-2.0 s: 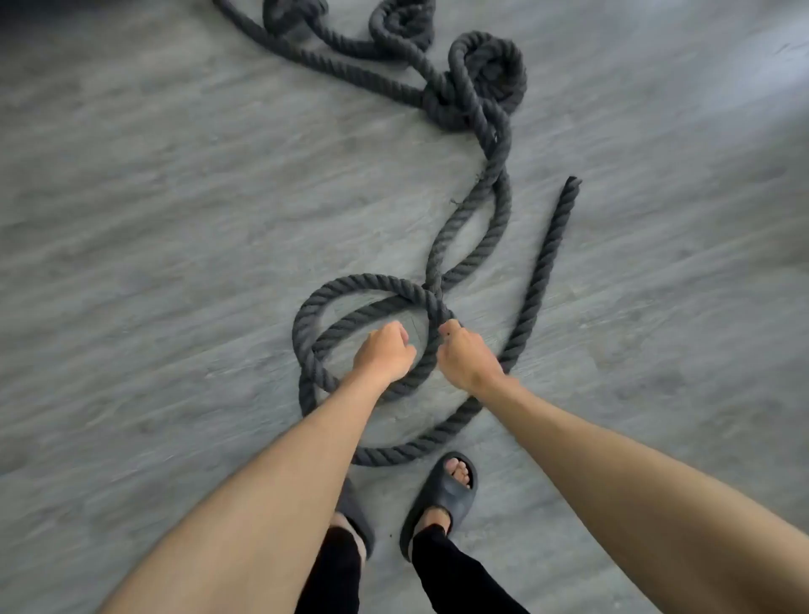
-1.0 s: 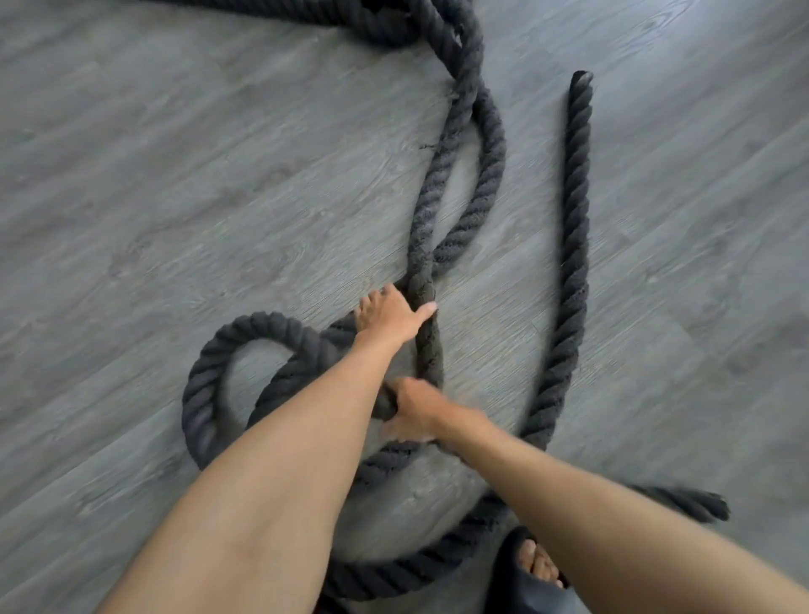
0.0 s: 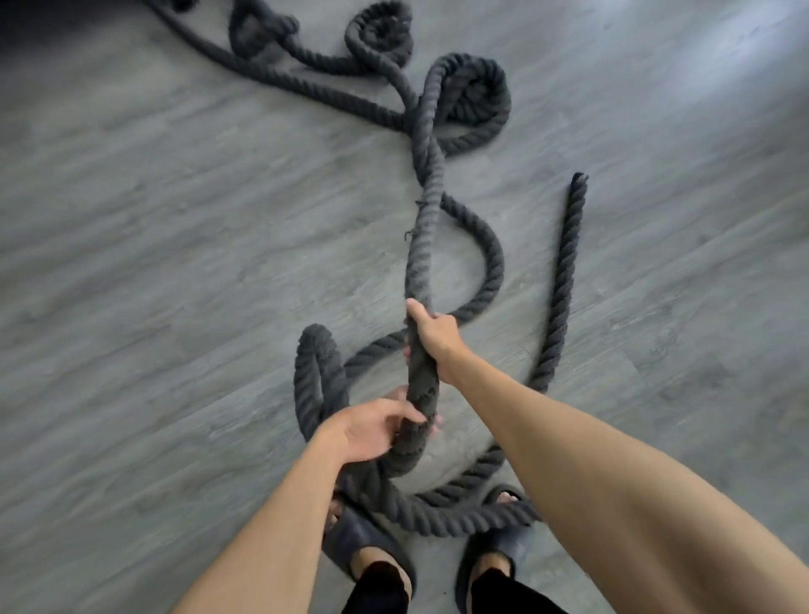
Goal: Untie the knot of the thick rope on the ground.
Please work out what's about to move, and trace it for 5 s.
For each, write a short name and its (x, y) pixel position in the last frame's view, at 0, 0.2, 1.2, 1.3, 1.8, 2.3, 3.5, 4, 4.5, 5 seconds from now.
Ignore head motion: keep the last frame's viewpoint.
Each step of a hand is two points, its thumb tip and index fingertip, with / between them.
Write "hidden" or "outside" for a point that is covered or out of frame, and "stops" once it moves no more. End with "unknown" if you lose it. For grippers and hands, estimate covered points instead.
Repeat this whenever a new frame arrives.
thick dark gray battle rope: (421, 266) (352, 247) (296, 288) (379, 219) (379, 219) (379, 219) (278, 108) (239, 134) (252, 134) (283, 110)
left hand: (426, 418)/(431, 408) (341, 315)/(357, 319) (259, 383)/(256, 404) (226, 389)/(230, 401) (191, 253)/(204, 256) (297, 107)/(301, 110) (259, 106)/(262, 132) (231, 93)/(233, 113) (247, 67)/(249, 74) (258, 135)/(263, 140)
right hand: (405, 304)/(406, 328) (341, 323)/(353, 346) (341, 378)/(361, 373) (328, 382)/(346, 382) (275, 252)/(282, 264) (319, 127)/(327, 137) (289, 78)/(302, 115) (317, 91)/(319, 119) (360, 105)/(362, 128) (302, 95)/(321, 107)

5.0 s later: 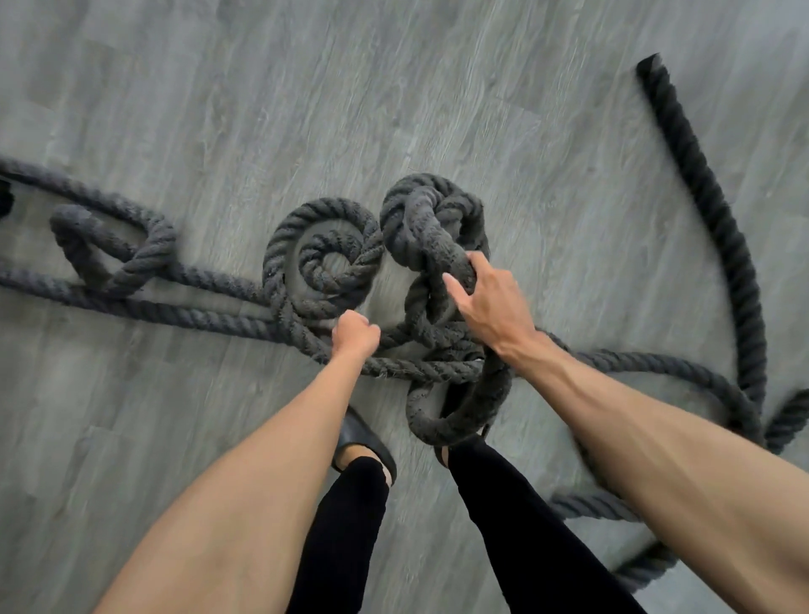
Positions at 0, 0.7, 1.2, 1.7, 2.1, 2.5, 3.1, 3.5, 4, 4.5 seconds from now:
thick dark gray battle rope: (430, 304) (444, 289) (464, 316) (440, 336) (368, 465) outside outside outside (326, 604) (331, 542)
left hand: (372, 330)/(372, 326) (418, 219)/(441, 251) (467, 375)/(464, 317) (449, 377)/(450, 383) (357, 472)/(293, 449) outside outside outside outside outside/(313, 608)
right hand: (446, 272)/(462, 259) (449, 304)/(460, 296) (473, 251)/(465, 290) (437, 336)/(460, 322) outside/(363, 519) outside outside outside outside (388, 600)/(390, 582)

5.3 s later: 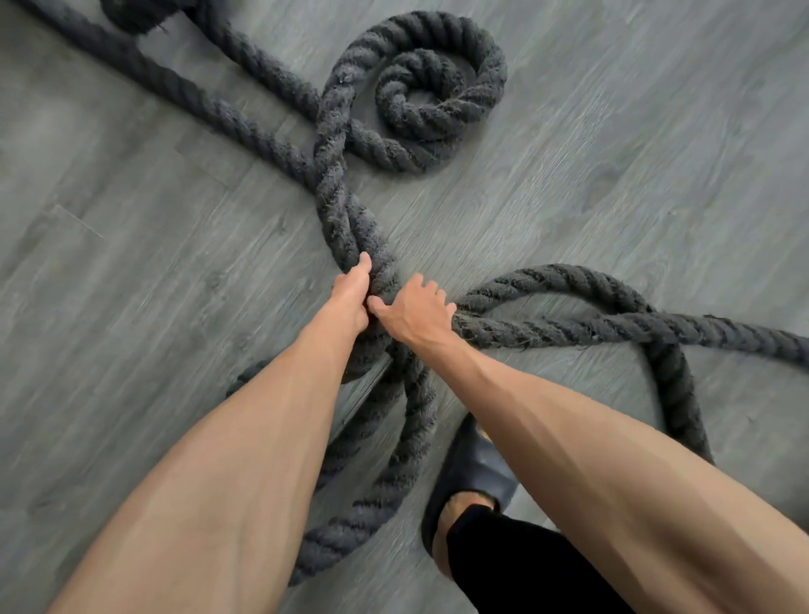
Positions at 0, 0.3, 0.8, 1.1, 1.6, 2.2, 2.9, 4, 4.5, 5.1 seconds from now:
thick dark gray battle rope: (379, 272) (386, 264) (398, 142) outside hidden hidden hidden hidden hidden hidden
left hand: (369, 253)/(358, 274) (353, 250)/(328, 276) outside outside unknown
right hand: (373, 299)/(410, 292) (381, 303)/(420, 291) (420, 240)/(441, 184) (217, 151)/(330, 162) unknown

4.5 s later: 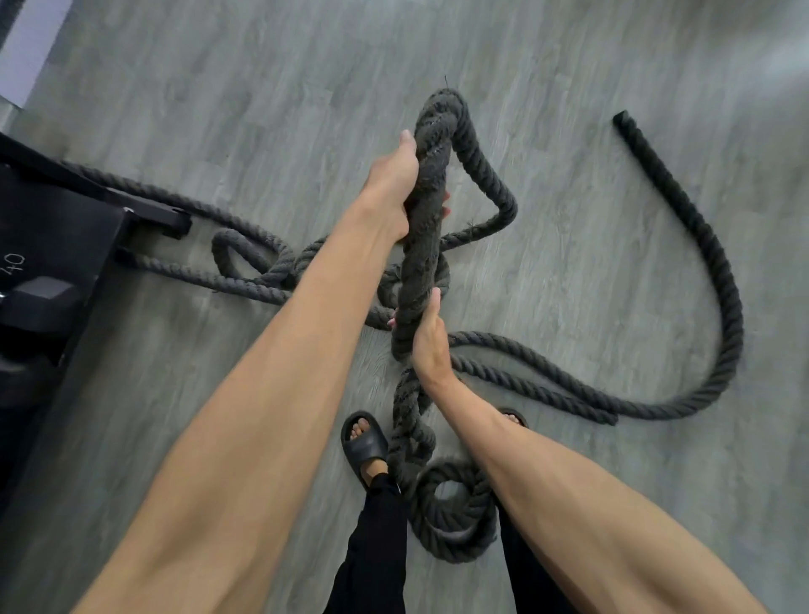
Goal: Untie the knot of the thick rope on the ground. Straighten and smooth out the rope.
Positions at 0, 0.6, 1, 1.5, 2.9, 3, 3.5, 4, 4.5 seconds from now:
thick dark gray battle rope: (415, 285) (446, 271) (461, 279) (508, 270) (774, 335) (773, 298) (741, 255) (712, 373) (666, 472)
left hand: (414, 140)/(440, 176) (465, 157)/(496, 196) (466, 148)/(481, 174) (561, 138)/(593, 193) outside outside (747, 355)/(735, 350) (722, 394)/(700, 385) (698, 498)/(671, 511)
right hand: (433, 294)/(389, 315) (532, 174)/(484, 175) (515, 220)/(451, 260) (654, 119)/(586, 143) outside outside (799, 261)/(784, 245) (731, 364)/(719, 355) (687, 478)/(674, 448)

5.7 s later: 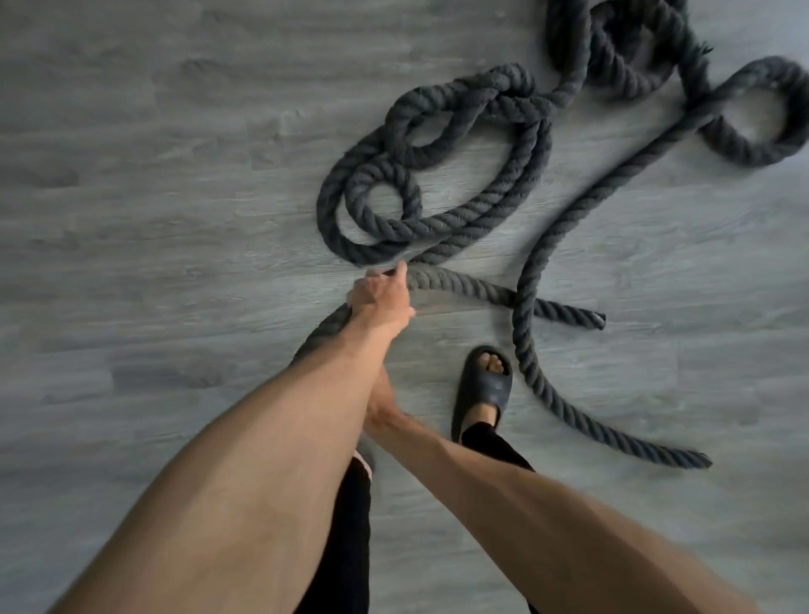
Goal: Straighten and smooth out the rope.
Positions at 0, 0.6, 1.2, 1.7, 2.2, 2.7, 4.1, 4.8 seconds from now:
thick dark gray battle rope: (436, 228) (402, 222) (428, 219) (498, 226) (535, 328) (747, 299) outside outside
left hand: (404, 297)/(396, 259) (268, 347)/(274, 336) (261, 246)/(255, 229) (508, 322)/(509, 315) (572, 384)/(553, 363) outside/(761, 433) outside outside
right hand: (327, 355)/(338, 332) (307, 274)/(321, 291) (239, 309)/(254, 287) (554, 357)/(562, 347) (578, 404)/(584, 397) (761, 471)/(748, 445) outside outside

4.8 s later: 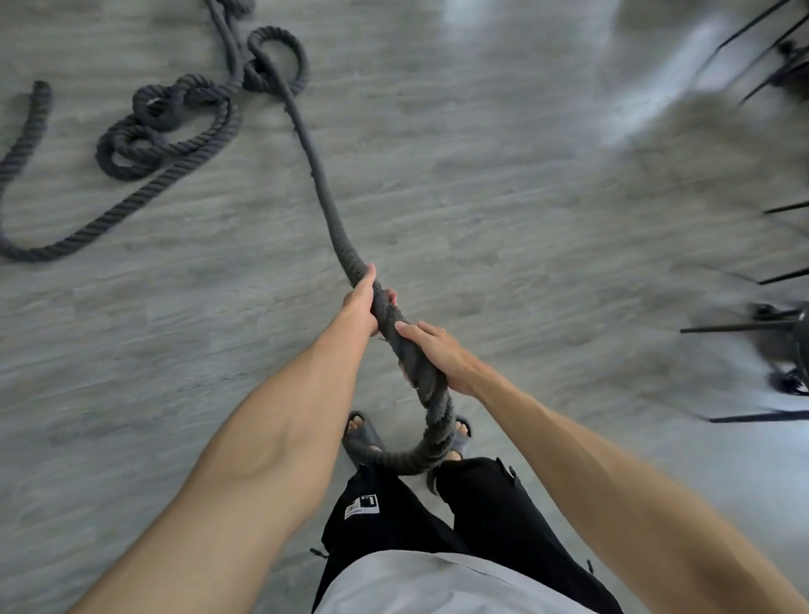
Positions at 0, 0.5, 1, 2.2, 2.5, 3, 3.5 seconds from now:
thick dark gray battle rope: (322, 190) (365, 276) (424, 348) (551, 579) outside outside outside
left hand: (381, 265)/(385, 286) (471, 439)/(467, 447) (473, 507)/(479, 516) outside outside outside outside
right hand: (402, 319)/(400, 350) (421, 368)/(423, 378) (489, 512)/(497, 511) outside outside outside outside

